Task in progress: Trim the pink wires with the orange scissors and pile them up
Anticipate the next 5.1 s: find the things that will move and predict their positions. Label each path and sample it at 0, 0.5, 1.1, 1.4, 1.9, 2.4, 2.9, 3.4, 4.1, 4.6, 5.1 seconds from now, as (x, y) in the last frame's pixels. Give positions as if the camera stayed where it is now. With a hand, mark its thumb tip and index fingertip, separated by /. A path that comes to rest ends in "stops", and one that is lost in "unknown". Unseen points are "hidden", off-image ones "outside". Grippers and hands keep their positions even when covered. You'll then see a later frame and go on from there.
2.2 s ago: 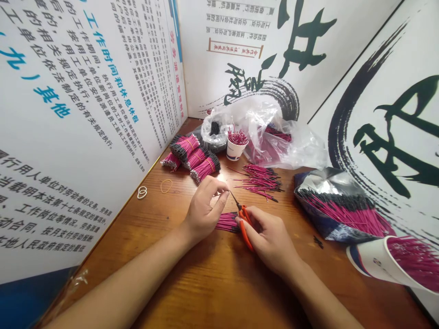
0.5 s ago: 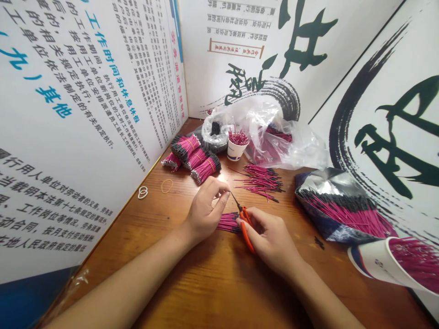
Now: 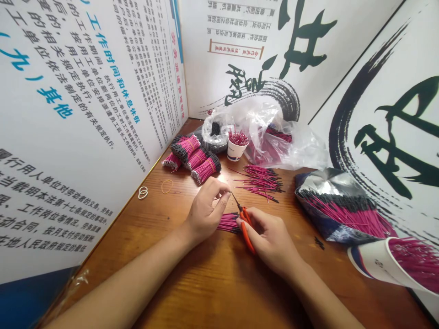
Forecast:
orange-handled scissors: (244, 218) (244, 217) (244, 218) (245, 218) (245, 217) (247, 217) (248, 216) (262, 217) (246, 217) stops
pink wire with black tip: (224, 193) (224, 193) (224, 193) (225, 193) (225, 193) (225, 193) (227, 194) (235, 206) (227, 194) stops
left hand: (227, 193)/(230, 197) (228, 193)/(229, 198) (228, 193)/(230, 196) (228, 193)/(231, 196) (228, 193)/(231, 196) (227, 193)/(231, 196) (229, 196)/(231, 198) (238, 207)/(240, 209) (228, 196)/(233, 200) stops
right hand: (239, 221)/(244, 231) (240, 221)/(247, 233) (240, 221)/(248, 232) (240, 221)/(246, 231) (241, 222)/(248, 233) (241, 220)/(246, 230) (243, 218)/(245, 225) (250, 215)/(246, 209) (243, 223)/(241, 226) (242, 224)/(242, 230) (242, 225)/(242, 230)

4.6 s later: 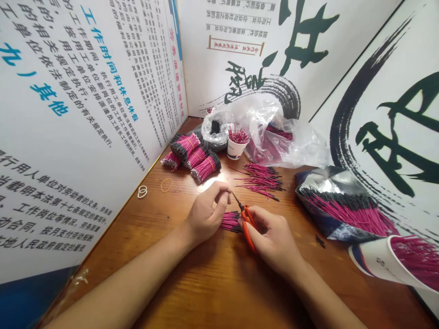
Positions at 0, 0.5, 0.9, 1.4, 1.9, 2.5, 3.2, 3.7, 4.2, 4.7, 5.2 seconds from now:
right hand: (242, 223)/(242, 228) (242, 223)/(242, 229) (242, 224)/(242, 229) (242, 223)/(241, 226) (243, 222)/(241, 226) (243, 222)/(241, 226) (242, 222)/(242, 227) (243, 222)/(241, 226) (242, 222)/(242, 227) (242, 222)/(245, 231) (248, 216)/(246, 219)

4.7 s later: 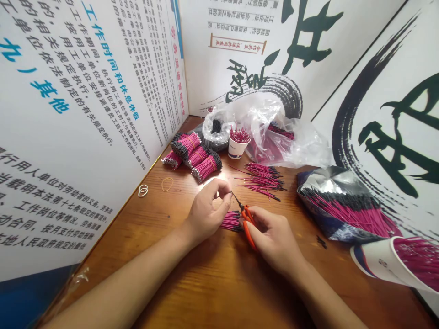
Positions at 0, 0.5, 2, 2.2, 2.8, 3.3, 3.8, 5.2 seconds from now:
orange-handled scissors: (246, 217) (251, 213) (277, 196) (275, 198) (253, 209) (254, 209) (255, 209) (246, 216)
pink wire with black tip: hidden hidden hidden hidden (242, 208) (242, 206) (241, 205) (227, 191)
left hand: (229, 195)/(229, 197) (230, 196)/(229, 199) (231, 208)/(233, 211) (234, 204)/(238, 203) (237, 203)/(236, 205) (234, 202)/(233, 206) (232, 201)/(232, 207) (229, 192)/(231, 197)
right hand: (243, 222)/(246, 230) (249, 216)/(247, 219) (276, 199)/(275, 199) (270, 199)/(268, 197) (248, 213)/(247, 212) (248, 213)/(247, 211) (248, 213)/(248, 211) (242, 220)/(248, 227)

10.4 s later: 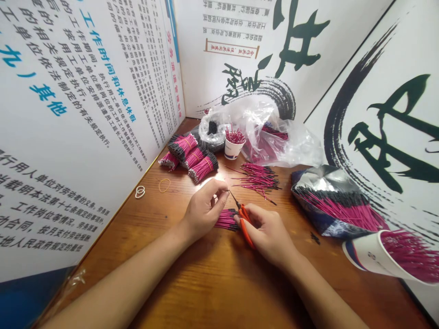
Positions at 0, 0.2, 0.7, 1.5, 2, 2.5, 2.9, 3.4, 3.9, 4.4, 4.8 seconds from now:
left hand: (227, 193)/(228, 196) (227, 193)/(228, 195) (227, 193)/(228, 195) (227, 193)/(228, 196) (226, 193)/(229, 196) (226, 193)/(228, 196) (226, 193)/(228, 196) (226, 191)/(228, 195) (225, 191)/(228, 185) (227, 191)/(226, 189) (225, 192)/(226, 190)

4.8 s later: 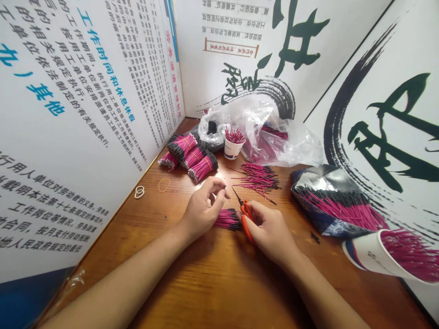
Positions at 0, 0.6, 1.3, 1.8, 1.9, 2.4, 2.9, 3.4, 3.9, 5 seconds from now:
orange-handled scissors: (245, 212) (271, 198) (251, 205) (249, 207) (250, 207) (244, 211) stops
pink wire with black tip: hidden hidden (238, 201) (240, 206) (239, 202) (222, 188) stops
left hand: (225, 191)/(226, 190) (228, 205)/(231, 208) (229, 197)/(231, 200) (237, 208)/(238, 209) (233, 201)/(235, 204) (224, 189)/(227, 191) stops
right hand: (240, 215)/(244, 224) (270, 201)/(270, 202) (251, 210)/(247, 207) (244, 212)/(244, 213) (243, 212)/(244, 213) (238, 214)/(247, 223) (238, 216)/(245, 225) stops

